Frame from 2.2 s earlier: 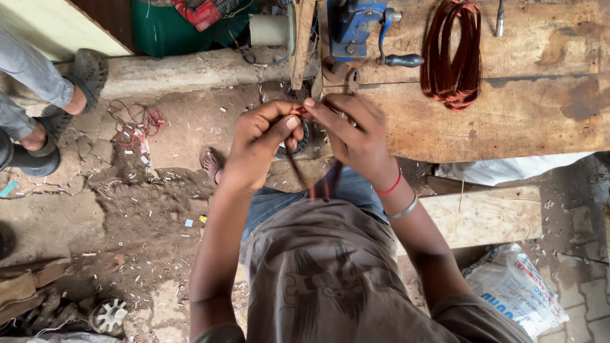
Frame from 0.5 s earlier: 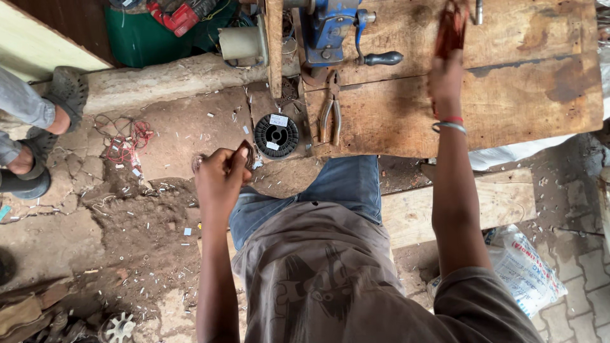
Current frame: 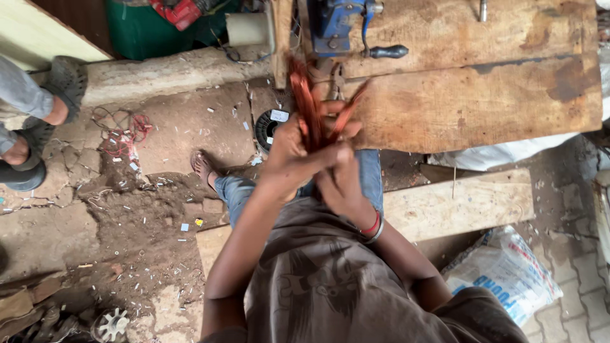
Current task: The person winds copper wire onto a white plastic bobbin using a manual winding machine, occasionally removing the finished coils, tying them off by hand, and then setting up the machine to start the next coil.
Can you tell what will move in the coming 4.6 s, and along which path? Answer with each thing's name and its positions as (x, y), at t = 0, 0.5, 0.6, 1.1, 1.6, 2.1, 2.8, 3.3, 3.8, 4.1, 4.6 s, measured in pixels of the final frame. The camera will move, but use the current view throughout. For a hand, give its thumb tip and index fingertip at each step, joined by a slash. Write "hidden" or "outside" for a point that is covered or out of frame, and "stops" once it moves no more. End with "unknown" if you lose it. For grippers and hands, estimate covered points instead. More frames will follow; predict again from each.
bundle of copper wire coils: (322, 110) (287, 139) (294, 145) (238, 91) (216, 87) (192, 127) hidden hidden hidden hidden hidden
blue winding machine crank handle: (388, 51) (388, 51) (388, 51) (388, 51) (388, 51) (388, 51) (388, 51) (390, 56) (407, 68) (432, 31) hidden
left hand: (344, 153)/(339, 108) (318, 155)/(321, 146) (324, 170)/(327, 172) (234, 117)/(223, 98) (254, 128)/(261, 137) (226, 159)/(232, 166) outside (260, 44)/(268, 57) (278, 141)/(286, 151) (273, 139)/(283, 152) (276, 135)/(283, 148)
right hand: (319, 164)/(317, 146) (314, 138)/(327, 101) (307, 149)/(308, 96) (301, 135)/(302, 131) (283, 142)/(287, 135) (321, 157)/(320, 137) (354, 140)/(353, 131) (365, 35)/(362, 48) (371, 39)/(371, 66) (399, 3)/(399, 20) unknown

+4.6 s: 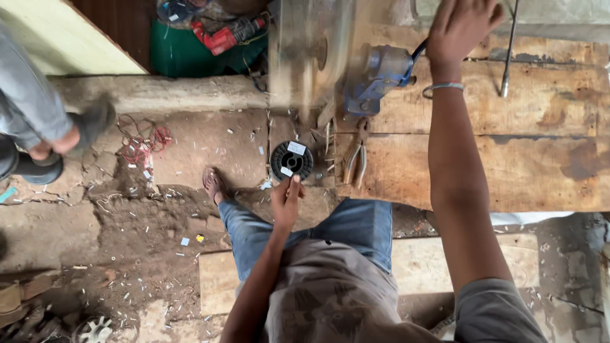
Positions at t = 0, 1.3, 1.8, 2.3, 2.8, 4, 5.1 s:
blue winding machine crank handle: hidden (463, 26) (416, 116) (474, 38) (409, 106) (432, 131) (454, 123)

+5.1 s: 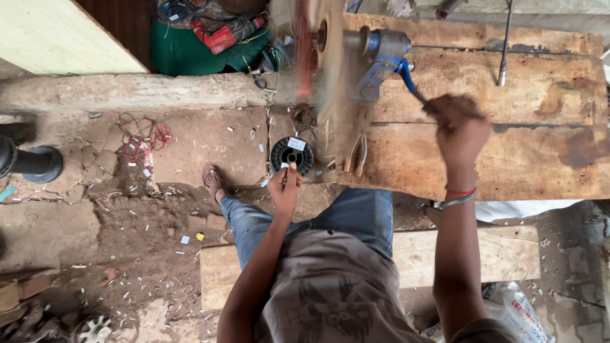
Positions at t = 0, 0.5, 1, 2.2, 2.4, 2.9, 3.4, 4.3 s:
blue winding machine crank handle: (448, 109) (419, 33) (448, 107) (476, 34) (439, 10) (426, 115) (440, 7) (460, 6)
right hand: (436, 104)/(430, 102) (410, 35)/(411, 25) (437, 97)/(430, 99) (464, 31)/(460, 23) (431, 15)/(427, 4) (414, 109)/(410, 110) (429, 17)/(428, 3) (453, 12)/(447, 2)

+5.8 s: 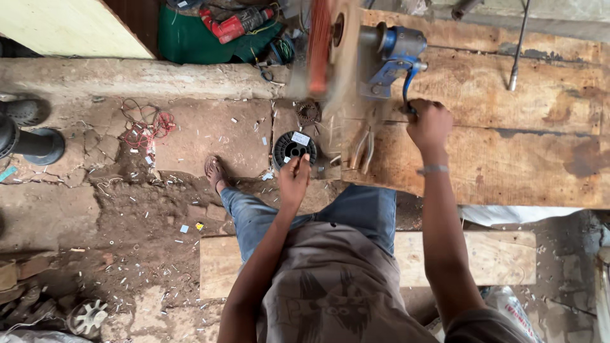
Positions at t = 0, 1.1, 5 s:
blue winding machine crank handle: (424, 111) (438, 120) (424, 100)
wooden winding arm with white bobbins: (343, 34) (344, 35) (369, 67)
left hand: (307, 158)/(307, 173) (302, 155)/(307, 170) (315, 39)/(311, 30)
right hand: (411, 110)/(409, 105) (423, 117)/(422, 113) (329, 45)/(333, 38)

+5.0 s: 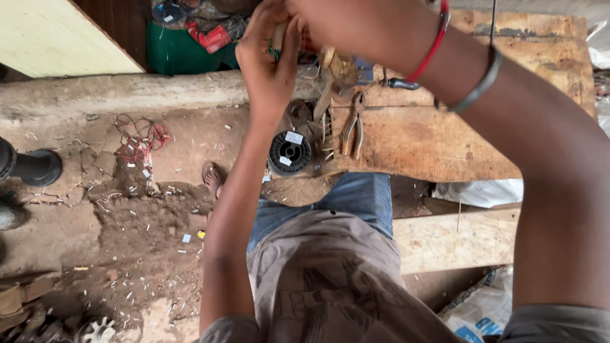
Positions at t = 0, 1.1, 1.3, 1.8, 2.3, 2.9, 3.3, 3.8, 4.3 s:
copper wire coil: (306, 37) (306, 37) (306, 37) (306, 36) (310, 36) outside outside (289, 2) outside
wooden winding arm with white bobbins: (332, 71) (332, 71) (332, 71) (332, 71) (335, 29) outside outside outside outside
left hand: (291, 22)/(287, 13) (248, 116)/(222, 87) (339, 151)/(343, 129) (303, 68)/(305, 73) outside outside outside outside outside
right hand: (305, 25)/(307, 18) (363, 153)/(358, 157) (382, 119)/(380, 120) (370, 48)/(370, 57) (283, 111)/(310, 58) (304, 72)/(288, 66) (288, 68)/(273, 68) (295, 71)/(281, 73) (296, 68)/(277, 62)

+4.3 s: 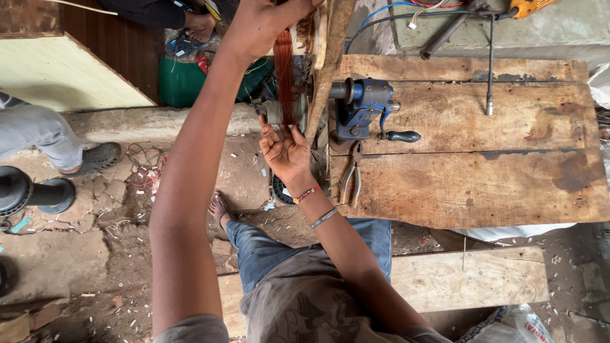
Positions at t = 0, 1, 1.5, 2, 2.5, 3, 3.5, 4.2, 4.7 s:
copper wire coil: (284, 69) (286, 70) (286, 72) (255, 92) (303, 217) (307, 230) (311, 215) (309, 249) (303, 227)
right hand: (295, 123)/(276, 118) (295, 124)/(282, 127) (295, 124)/(280, 124) (272, 130)/(266, 126) (316, 187)/(310, 196) (316, 224)/(309, 217) (319, 209)/(319, 207) (326, 196)/(320, 196) (318, 198)/(317, 207)

